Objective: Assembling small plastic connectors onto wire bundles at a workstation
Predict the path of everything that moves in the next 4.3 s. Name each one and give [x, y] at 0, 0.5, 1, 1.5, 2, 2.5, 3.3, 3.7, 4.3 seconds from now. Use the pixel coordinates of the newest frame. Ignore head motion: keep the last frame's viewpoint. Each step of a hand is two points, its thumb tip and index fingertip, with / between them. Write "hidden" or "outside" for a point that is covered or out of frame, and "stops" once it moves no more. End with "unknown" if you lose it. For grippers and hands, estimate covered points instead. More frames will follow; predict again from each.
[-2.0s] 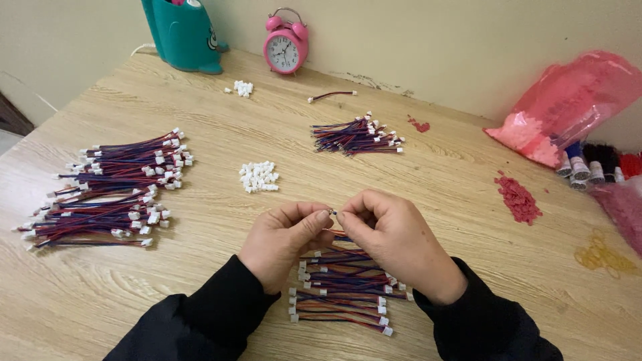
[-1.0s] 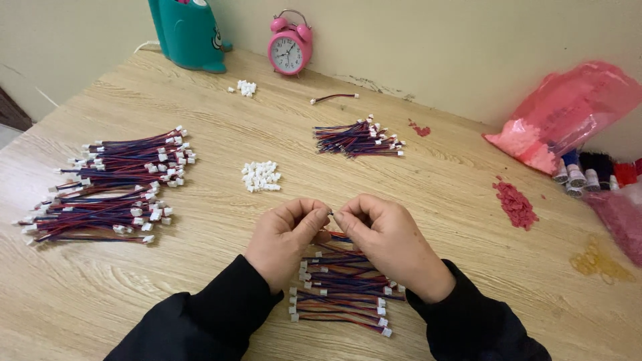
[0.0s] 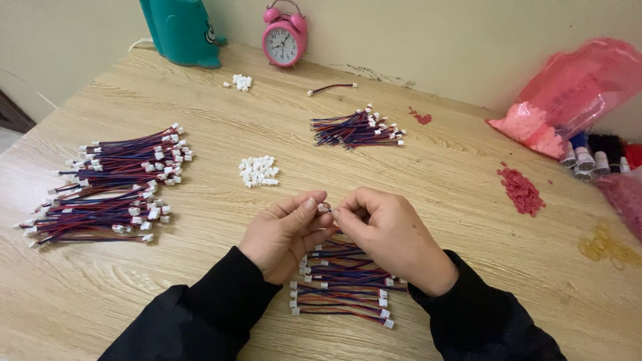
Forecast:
red and blue wire pair: [339, 219] [341, 219] [340, 220] [339, 221] [333, 213] [329, 207] [331, 207] [332, 209] [344, 200]
left hand: [312, 202]/[323, 196] [315, 204]/[326, 198] [319, 206]/[321, 195] [325, 210]/[325, 199] [313, 203]/[320, 195] [310, 201]/[318, 196] [315, 204]/[321, 199] stops
right hand: [337, 213]/[339, 222] [340, 212]/[341, 220] [337, 214]/[341, 221] [336, 213]/[335, 221] [328, 214]/[323, 215] [325, 218]/[325, 223] [337, 207]/[340, 214] [336, 207]/[341, 217] [354, 190]/[358, 195]

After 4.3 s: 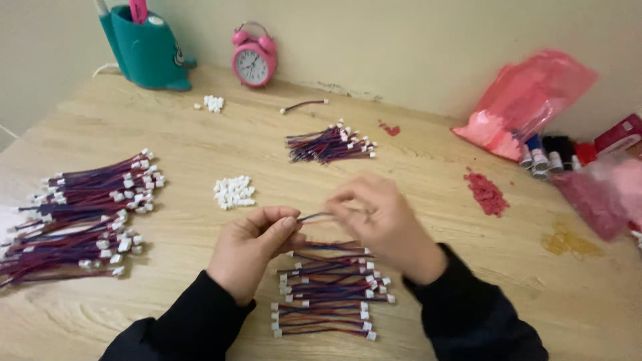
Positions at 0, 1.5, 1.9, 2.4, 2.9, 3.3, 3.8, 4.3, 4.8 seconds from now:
red and blue wire pair: [319, 216] [323, 255] stops
red and blue wire pair: hidden [350, 220] [347, 229] [312, 214] [307, 211] [326, 204] [300, 228] [303, 218] [296, 217]
left hand: [291, 221]/[295, 216] [349, 237]/[353, 203] [332, 231]/[339, 228] [306, 218]/[313, 216] [313, 215]/[318, 216] [286, 223]/[290, 225] [297, 235]/[300, 235] [293, 224]/[294, 221] [289, 218]/[290, 219]
right hand: [326, 206]/[331, 211] [370, 220]/[366, 219] [364, 228]/[352, 214] [330, 201]/[318, 198] [307, 209]/[304, 201] [363, 181]/[366, 169] [299, 224]/[298, 227] [309, 208]/[313, 219] [302, 214]/[302, 221]

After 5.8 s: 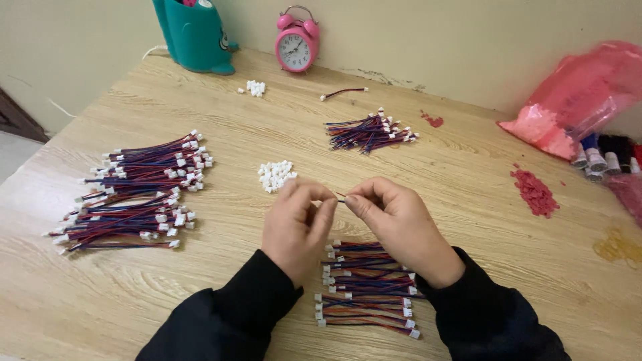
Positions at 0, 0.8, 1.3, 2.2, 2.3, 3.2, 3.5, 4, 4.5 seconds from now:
red and blue wire pair: [343, 200] [354, 202] [350, 206] [352, 207] [351, 207] [347, 211] stops
left hand: [330, 197]/[332, 199] [262, 164]/[266, 157] [295, 189]/[293, 183] [325, 193]/[333, 189] [325, 193]/[334, 191] [325, 198]/[335, 196] [329, 200]/[336, 197] stops
right hand: [348, 194]/[345, 197] [357, 197]/[355, 202] [353, 200]/[350, 207] [354, 201]/[355, 209] [351, 201]/[353, 208] [352, 201]/[355, 210] [355, 203]/[359, 212] [356, 203]/[361, 214] [355, 205]/[359, 217]

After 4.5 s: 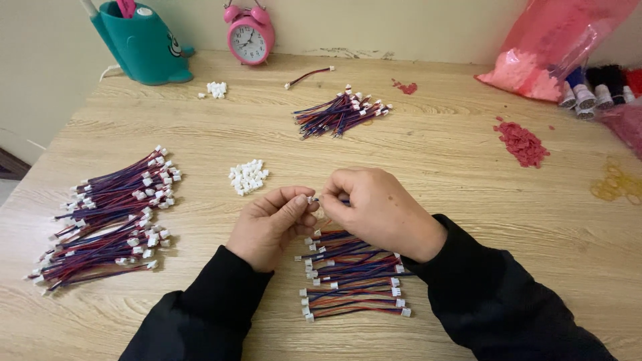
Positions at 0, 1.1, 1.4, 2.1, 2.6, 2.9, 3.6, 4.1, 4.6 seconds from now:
right hand: [322, 195]/[330, 207] [322, 200]/[327, 208] [321, 195]/[328, 205] [321, 196]/[325, 203] [318, 195]/[319, 198] stops

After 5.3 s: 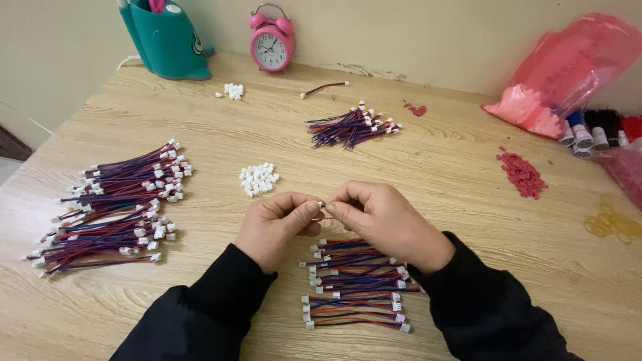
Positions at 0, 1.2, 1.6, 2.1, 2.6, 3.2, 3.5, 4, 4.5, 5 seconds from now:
red and blue wire pair: [328, 211] [328, 210] [328, 210] [326, 207] [326, 212] [326, 212] [323, 207] [320, 198] stops
right hand: [332, 204]/[328, 210] [331, 203]/[333, 209] [330, 203]/[334, 208] [333, 201]/[329, 209] [329, 203]/[330, 208] [329, 202]/[330, 211] [329, 203]/[325, 208] [319, 208]/[319, 209] [315, 215]/[317, 214] [328, 203]/[332, 209]

